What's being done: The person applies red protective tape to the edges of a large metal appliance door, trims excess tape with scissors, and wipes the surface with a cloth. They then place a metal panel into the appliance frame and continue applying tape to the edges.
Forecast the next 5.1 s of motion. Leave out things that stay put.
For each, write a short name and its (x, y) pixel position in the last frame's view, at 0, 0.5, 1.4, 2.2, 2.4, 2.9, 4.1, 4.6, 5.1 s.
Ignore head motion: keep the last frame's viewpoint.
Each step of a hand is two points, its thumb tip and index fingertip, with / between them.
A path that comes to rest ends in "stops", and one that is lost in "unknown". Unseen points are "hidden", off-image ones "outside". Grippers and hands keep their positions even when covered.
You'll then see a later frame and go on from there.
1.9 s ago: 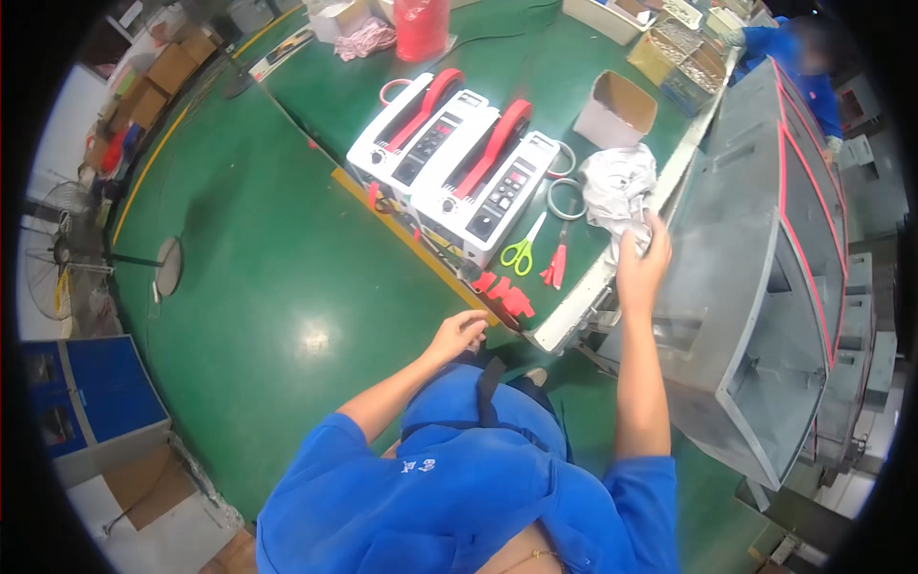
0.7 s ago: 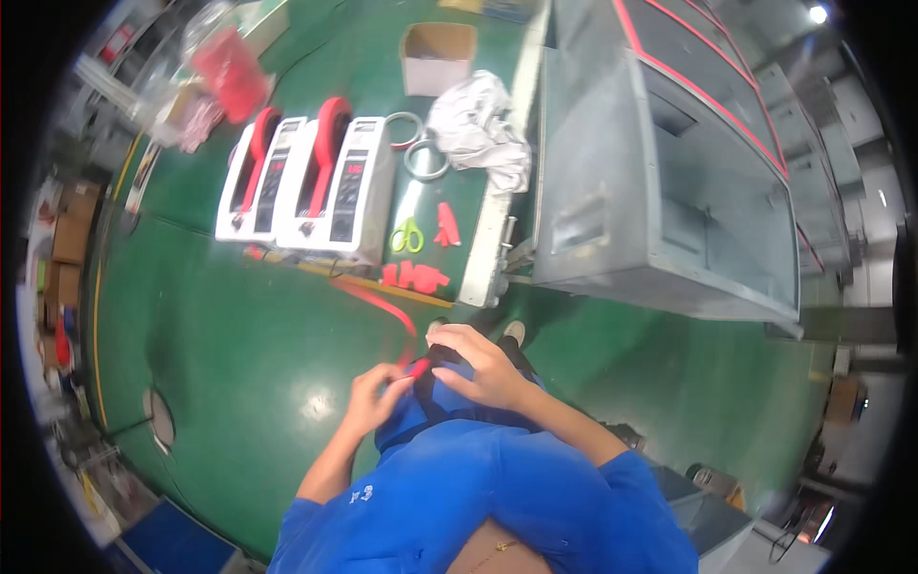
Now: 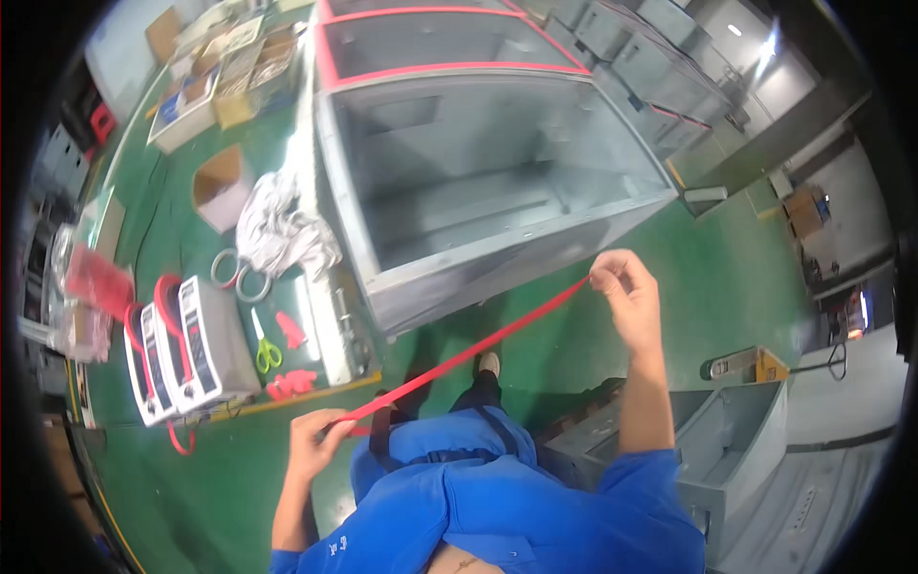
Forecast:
red tape strip: (466, 354) (566, 243) (549, 213) (542, 228) (544, 229) (549, 231) (547, 236) (547, 242) (551, 243)
left hand: (352, 425)/(347, 418) (333, 345)/(320, 350) (285, 285)/(285, 290) (289, 296)/(286, 297) (291, 293)/(290, 294) (297, 292)/(295, 299) (289, 303)/(287, 305) (272, 319)/(271, 323) (275, 320)/(273, 327)
right hand: (595, 273)/(596, 271) (696, 200)/(693, 195) (674, 183)/(671, 185) (664, 192)/(662, 193) (666, 193)/(662, 195) (669, 193)/(664, 195) stops

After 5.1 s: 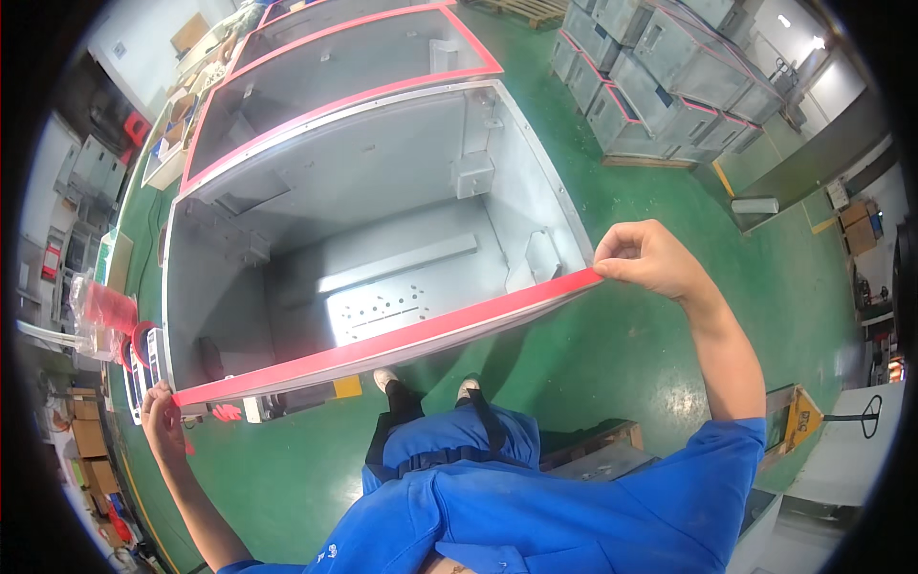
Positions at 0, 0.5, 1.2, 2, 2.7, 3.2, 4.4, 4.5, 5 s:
red tape strip: (390, 342) (389, 344) (386, 346) (374, 347) (368, 347) (372, 344) (337, 354) (334, 355) (307, 362)
right hand: (599, 268)/(604, 266) (602, 269)/(604, 269) (607, 259)/(600, 256) (604, 263)/(601, 254) (606, 261)/(602, 254) (604, 260)/(600, 253) (479, 340)/(467, 317) (472, 342)/(457, 321) (425, 360)/(403, 337)

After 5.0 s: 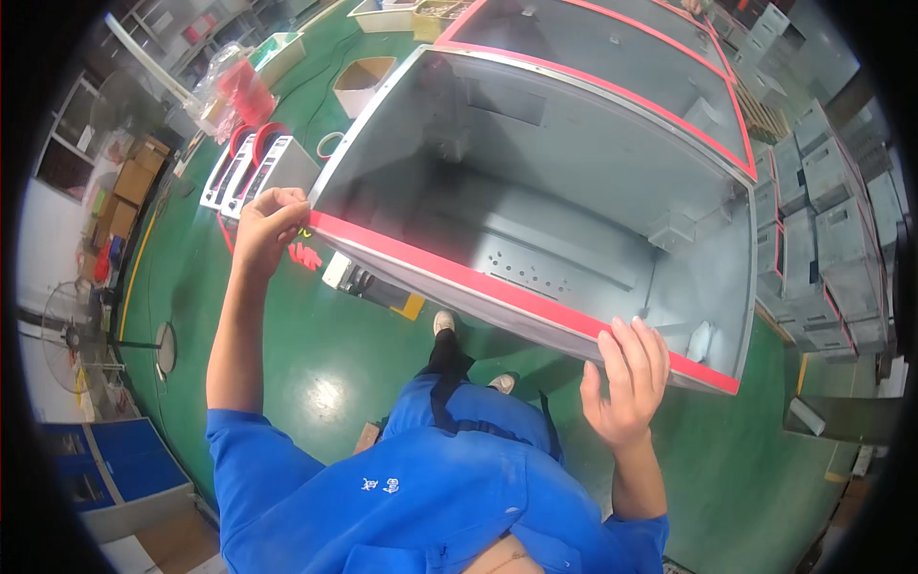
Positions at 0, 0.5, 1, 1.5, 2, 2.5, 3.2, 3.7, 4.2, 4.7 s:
red tape strip: (499, 291) (479, 281) (481, 283) (480, 283) (476, 282) (460, 272) (438, 261) (440, 261) (435, 260) (446, 268)
left hand: (303, 208)/(295, 212) (307, 207)/(296, 209) (305, 206)/(296, 209) (304, 207)/(294, 208) (305, 212)/(296, 214) (310, 210)/(301, 211) (315, 211)/(310, 210) (319, 211)/(313, 210) (316, 210)/(312, 211) (328, 218)/(320, 222)
right hand: (596, 363)/(606, 335) (588, 359)/(597, 329) (587, 358)/(593, 328) (590, 359)/(594, 327) (588, 358)/(596, 326) (530, 338)/(536, 297) (534, 331)/(537, 291) (535, 331)/(538, 291) (535, 328)/(540, 290) (554, 344)/(556, 302)

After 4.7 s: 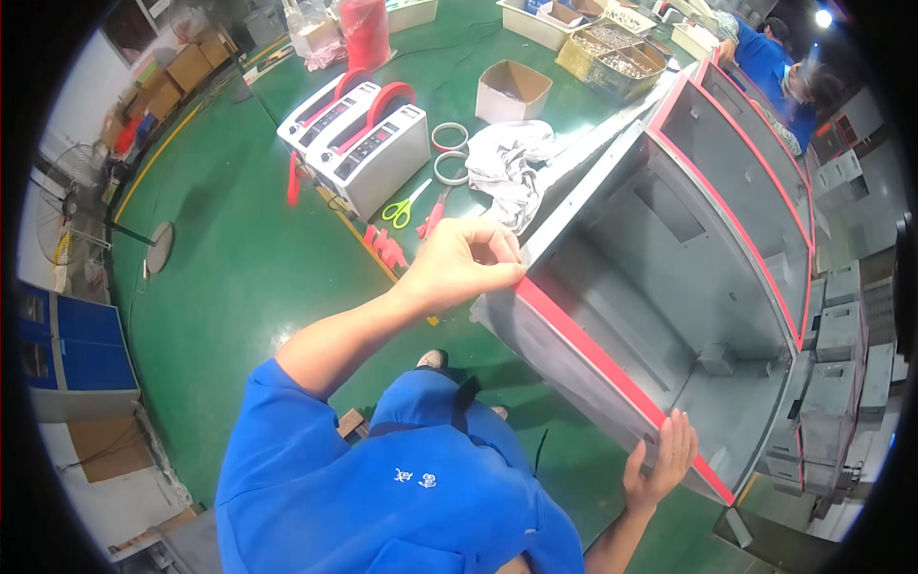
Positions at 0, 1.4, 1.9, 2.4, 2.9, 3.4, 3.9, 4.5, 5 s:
red tape strip: (617, 376) (620, 376) (615, 374) (612, 365) (628, 388) (669, 430) (671, 438) (665, 436) (664, 432)
left hand: (519, 276)/(509, 276) (517, 271)/(506, 271) (514, 271)/(500, 271) (494, 248)/(497, 208) (440, 269)/(447, 247) (543, 273)/(569, 252) (547, 269)/(571, 254) (659, 432)/(667, 425) (659, 428)/(661, 417)
right hand: (646, 445)/(669, 420) (650, 443)/(669, 417) (648, 440)/(667, 417) (626, 421)/(656, 394) (495, 305)/(521, 270) (623, 427)/(653, 407) (726, 494)/(732, 485) (726, 498)/(729, 497) (727, 493)/(726, 496)

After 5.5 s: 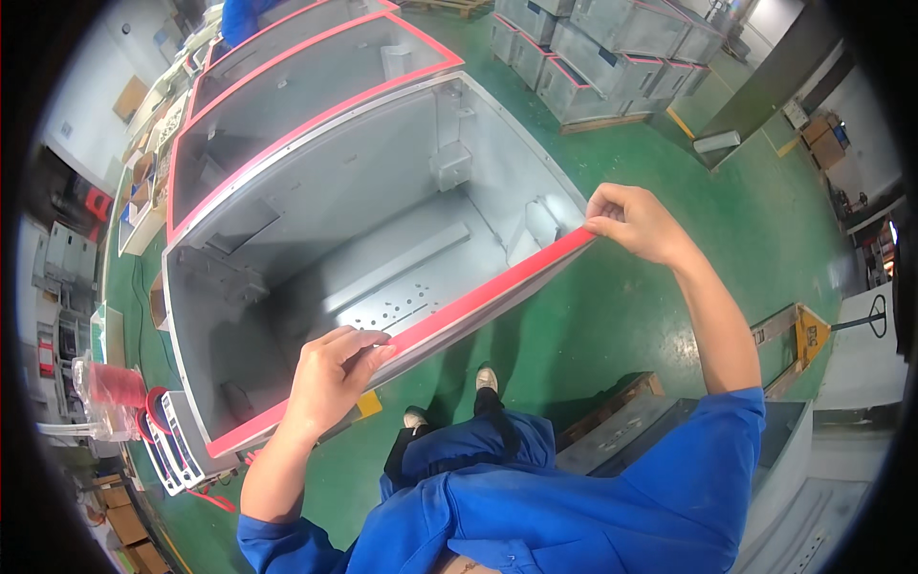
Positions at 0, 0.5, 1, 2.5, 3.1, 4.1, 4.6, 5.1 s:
red tape strip: (413, 336) (411, 336) (411, 337) (331, 374) (267, 426) (390, 354) (368, 359) (338, 388)
left hand: (387, 351)/(381, 340) (390, 351)/(381, 340) (389, 351)/(380, 340) (294, 452)/(276, 444) (228, 471)/(212, 460) (182, 406)/(201, 383) (198, 404)/(205, 376) (215, 397)/(202, 363)
right hand: (590, 225)/(598, 224) (589, 224)/(596, 224) (587, 226)/(597, 223) (408, 369)/(368, 341) (241, 466)/(219, 449) (595, 227)/(600, 200) (617, 205)/(610, 197) (374, 421)/(355, 414)

